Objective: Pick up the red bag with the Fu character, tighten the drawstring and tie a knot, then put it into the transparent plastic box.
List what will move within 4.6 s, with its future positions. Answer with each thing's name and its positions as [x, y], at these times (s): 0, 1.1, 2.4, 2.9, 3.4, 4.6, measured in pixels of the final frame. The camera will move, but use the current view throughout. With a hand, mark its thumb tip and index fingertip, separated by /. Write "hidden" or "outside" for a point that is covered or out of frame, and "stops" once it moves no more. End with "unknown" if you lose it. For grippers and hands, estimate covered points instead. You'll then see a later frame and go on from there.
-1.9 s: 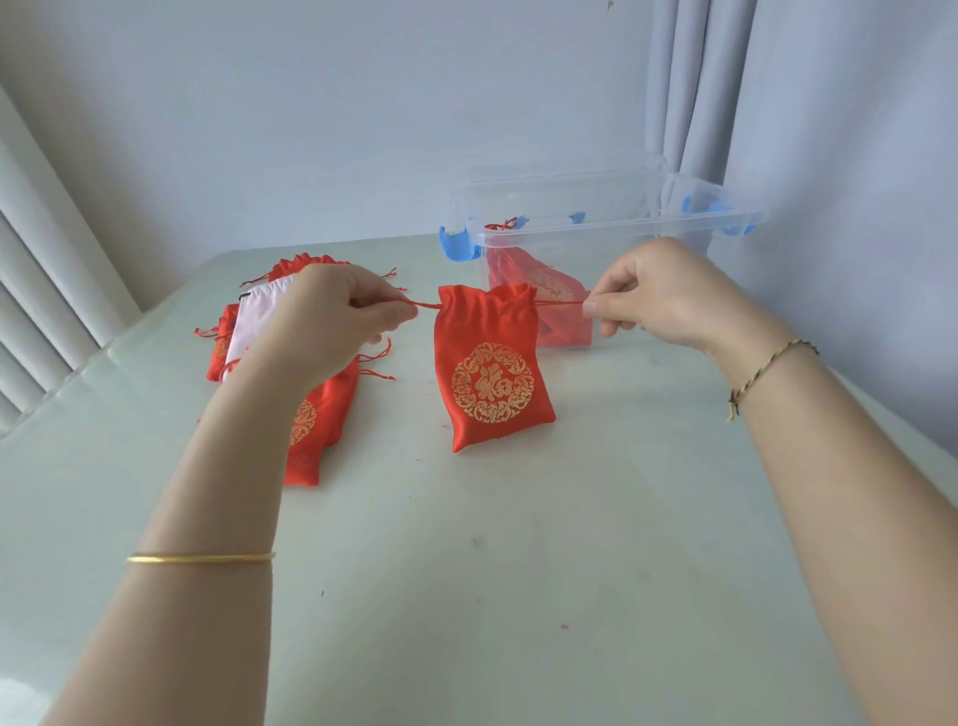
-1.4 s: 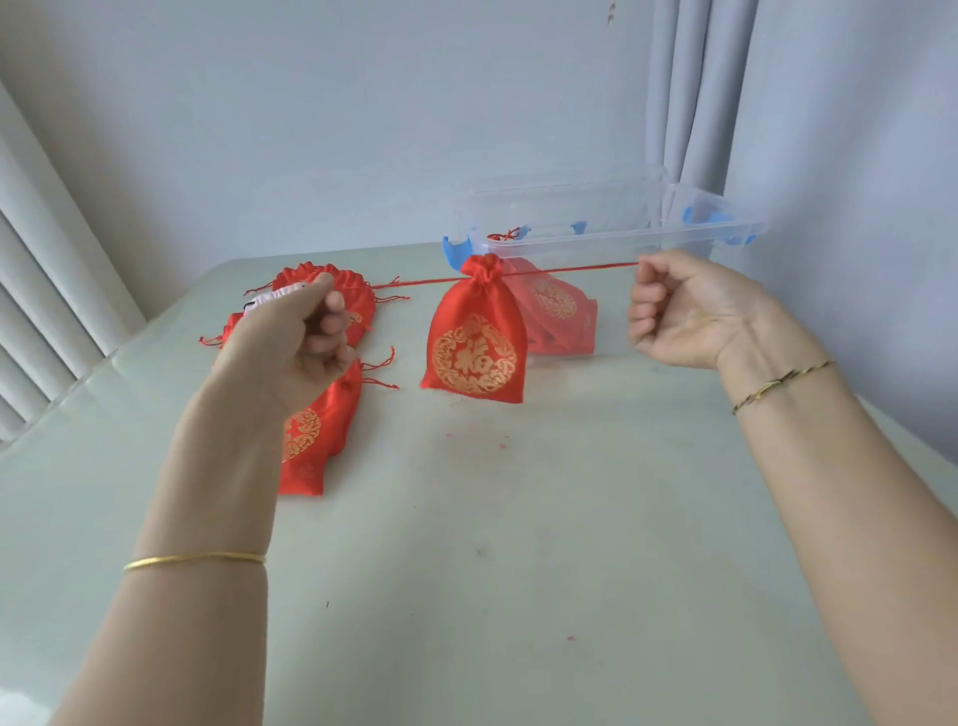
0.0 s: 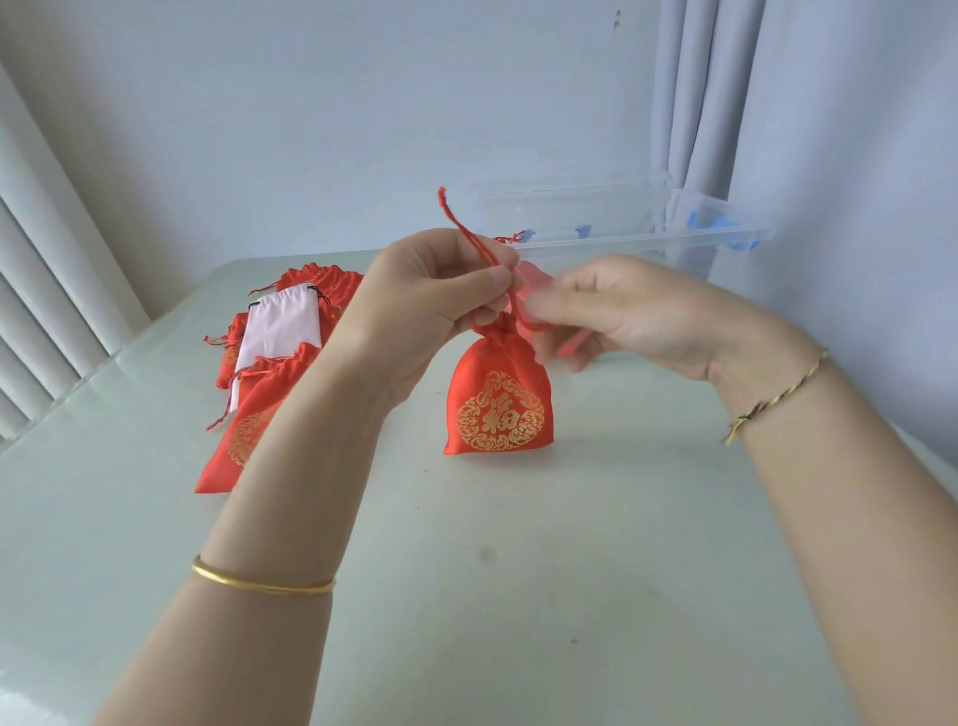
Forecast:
red satin bag with gold Fu character: [498, 395] [512, 380] [496, 404] [501, 397] [509, 387] [564, 135]
left hand: [503, 281]/[514, 268] [441, 263]/[457, 306] [485, 280]/[491, 293] [472, 259]/[472, 252] [506, 300]/[504, 295] [390, 316]/[387, 300]
right hand: [516, 299]/[526, 343] [569, 209]/[589, 252] [479, 317]/[494, 297] [501, 308]/[509, 319] [500, 303]/[527, 310] [593, 94]/[591, 100]

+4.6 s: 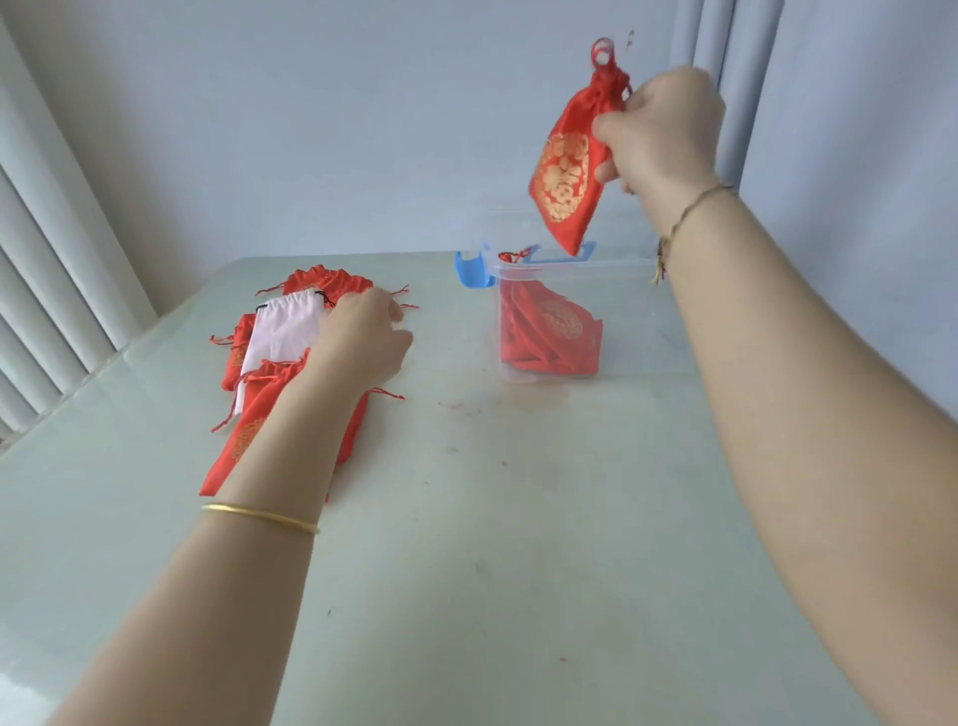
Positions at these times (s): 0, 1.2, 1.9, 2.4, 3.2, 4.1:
red satin bag with gold Fu character: [251, 422] [506, 424] [522, 406] [526, 403] [516, 417] [516, 433]
left hand: [395, 328]/[393, 311] [472, 338]/[479, 293] [463, 345]/[478, 336] [421, 345]/[420, 353] [480, 251]/[508, 267] [516, 280]/[529, 279]
right hand: [603, 124]/[601, 130] [517, 351]/[504, 336] [575, 340]/[579, 352] [608, 306]/[613, 336] [596, 233]/[591, 263] [534, 322]/[559, 350]

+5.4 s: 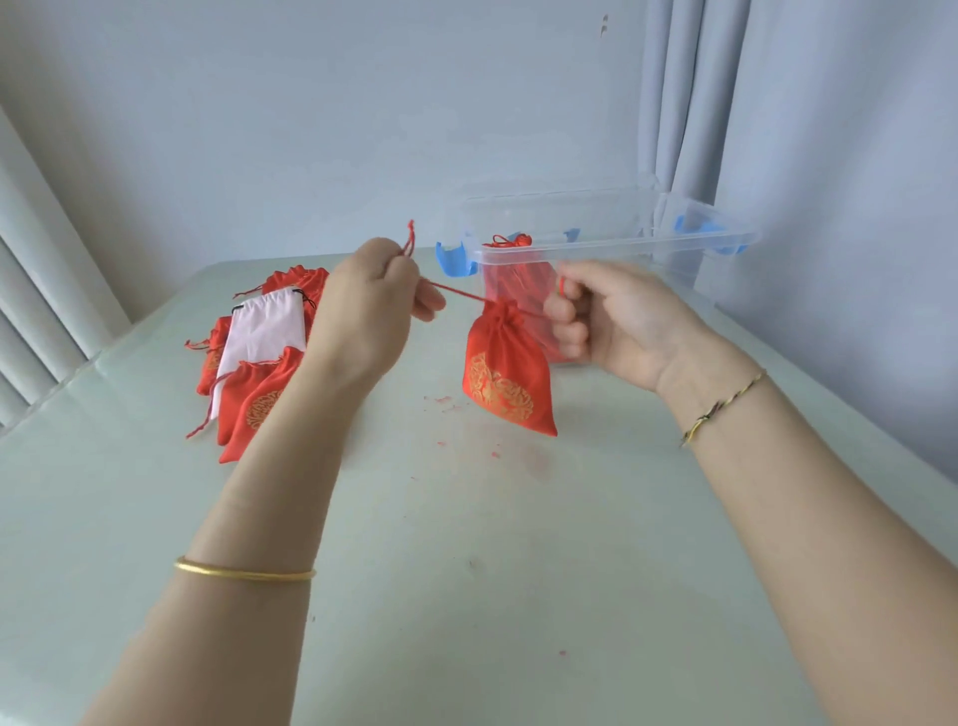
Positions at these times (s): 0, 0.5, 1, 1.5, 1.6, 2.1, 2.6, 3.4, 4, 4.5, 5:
red satin bag with gold Fu character: [507, 371] [496, 411] [490, 407] [488, 408] [488, 405] [501, 392] [499, 380] [521, 227] [595, 310] stops
red satin bag with gold Fu character: [262, 401] [262, 401] [262, 401] [262, 401] [262, 401] [262, 401] [262, 401] [262, 401] [323, 402] [362, 358] [480, 376]
left hand: [403, 266]/[417, 284] [515, 303]/[510, 322] [487, 285]/[481, 296] [474, 288]/[478, 299] [461, 282]/[469, 281] [518, 297]/[513, 286] [459, 282]/[463, 286] [400, 266]/[413, 264] [326, 387]/[314, 375] [362, 366]/[361, 365] [471, 325]/[460, 316]
right hand: [546, 265]/[570, 286] [523, 226]/[524, 265] [498, 309]/[509, 293] [482, 308]/[475, 311] [490, 307]/[482, 314] [507, 299]/[531, 308] [530, 295]/[539, 301] [562, 173]/[565, 190] [609, 201]/[590, 211] [482, 310]/[469, 322] [497, 330]/[498, 332]

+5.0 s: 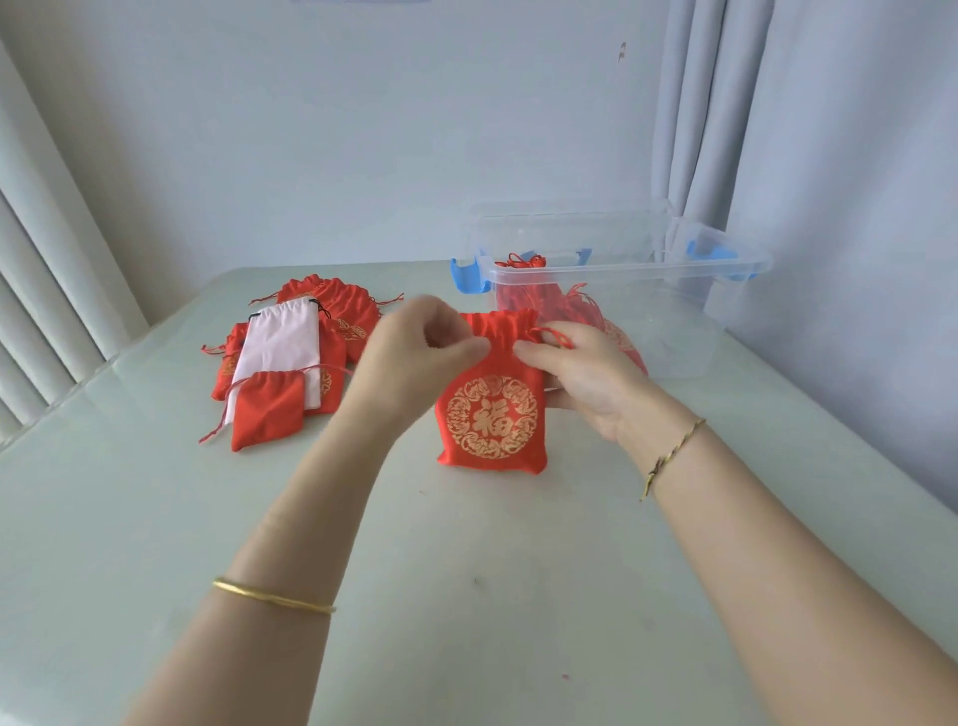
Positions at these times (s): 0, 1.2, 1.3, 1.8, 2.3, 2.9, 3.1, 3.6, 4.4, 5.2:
red satin bag with gold Fu character: [493, 395] [494, 381] [493, 380] [496, 370] [476, 390] [484, 408] [486, 406] [508, 429] [491, 418] [489, 422]
left hand: [484, 344]/[473, 334] [404, 316]/[407, 323] [397, 311]/[397, 322] [398, 314]/[386, 321] [410, 228]/[430, 259] [514, 292]/[507, 317] [497, 282]/[511, 301] [505, 309]/[526, 280] [458, 281]/[467, 316] [519, 324]/[516, 341]
right hand: [509, 348]/[510, 351] [576, 311]/[585, 337] [577, 303]/[579, 336] [602, 304]/[605, 302] [593, 234]/[575, 263] [543, 243]/[520, 290] [506, 283]/[503, 314] [535, 270]/[513, 279] [545, 262]/[552, 298] [523, 243]/[516, 282]

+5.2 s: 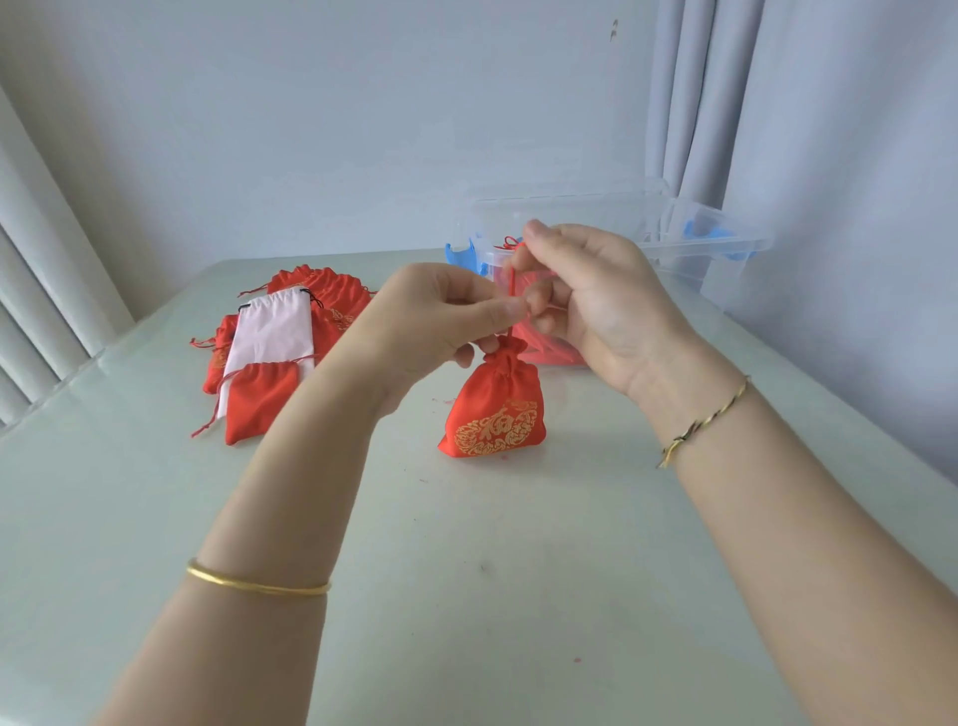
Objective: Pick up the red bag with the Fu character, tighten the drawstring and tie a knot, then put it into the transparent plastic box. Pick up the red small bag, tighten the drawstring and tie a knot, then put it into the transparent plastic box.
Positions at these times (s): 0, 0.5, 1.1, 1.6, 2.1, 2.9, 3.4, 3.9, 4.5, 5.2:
red satin bag with gold Fu character: [495, 404] [493, 400] [496, 390] [502, 384] [504, 395] [513, 262] [624, 199] [633, 243] [646, 312] [646, 312]
small plain red drawstring bag: [259, 398] [259, 398] [259, 398] [259, 398] [259, 398] [259, 398] [225, 382] [553, 311] [536, 365] [541, 385]
left hand: [521, 306]/[518, 323] [486, 285]/[492, 295] [469, 277]/[471, 255] [506, 302]/[508, 290] [462, 301]/[465, 307] [320, 360]/[298, 338] [296, 377]/[268, 352] [459, 351]/[493, 314] [478, 336]/[489, 359] [426, 353]/[435, 361]
right hand: [523, 221]/[517, 261] [493, 312]/[505, 294] [497, 302]/[503, 311] [500, 298]/[521, 308] [533, 302]/[536, 305] [539, 215]/[547, 222] [618, 169]/[614, 176] [556, 328]/[545, 301] [525, 350]/[527, 346] [585, 361]/[592, 374]

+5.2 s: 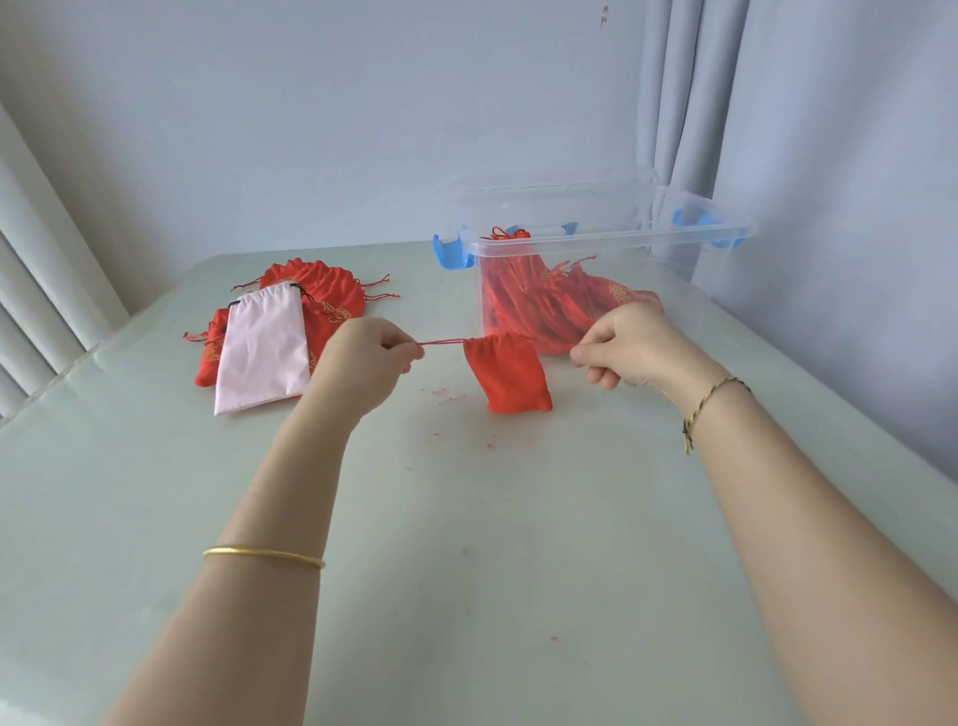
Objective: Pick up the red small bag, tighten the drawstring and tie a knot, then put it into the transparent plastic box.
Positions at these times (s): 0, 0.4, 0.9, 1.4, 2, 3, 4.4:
small plain red drawstring bag: [509, 373] [500, 368] [469, 359] [467, 411] [449, 383] [487, 360] [477, 413]
left hand: [412, 345]/[422, 353] [376, 309]/[378, 331] [340, 254]/[344, 282] [500, 304]/[500, 307] [475, 289]/[492, 285] [446, 283]/[453, 316] [488, 320]/[490, 329]
right hand: [571, 351]/[577, 364] [595, 313]/[596, 336] [606, 276]/[605, 291] [500, 229]/[496, 258] [499, 331]/[516, 359] [537, 270]/[555, 296] [509, 330]/[495, 320]

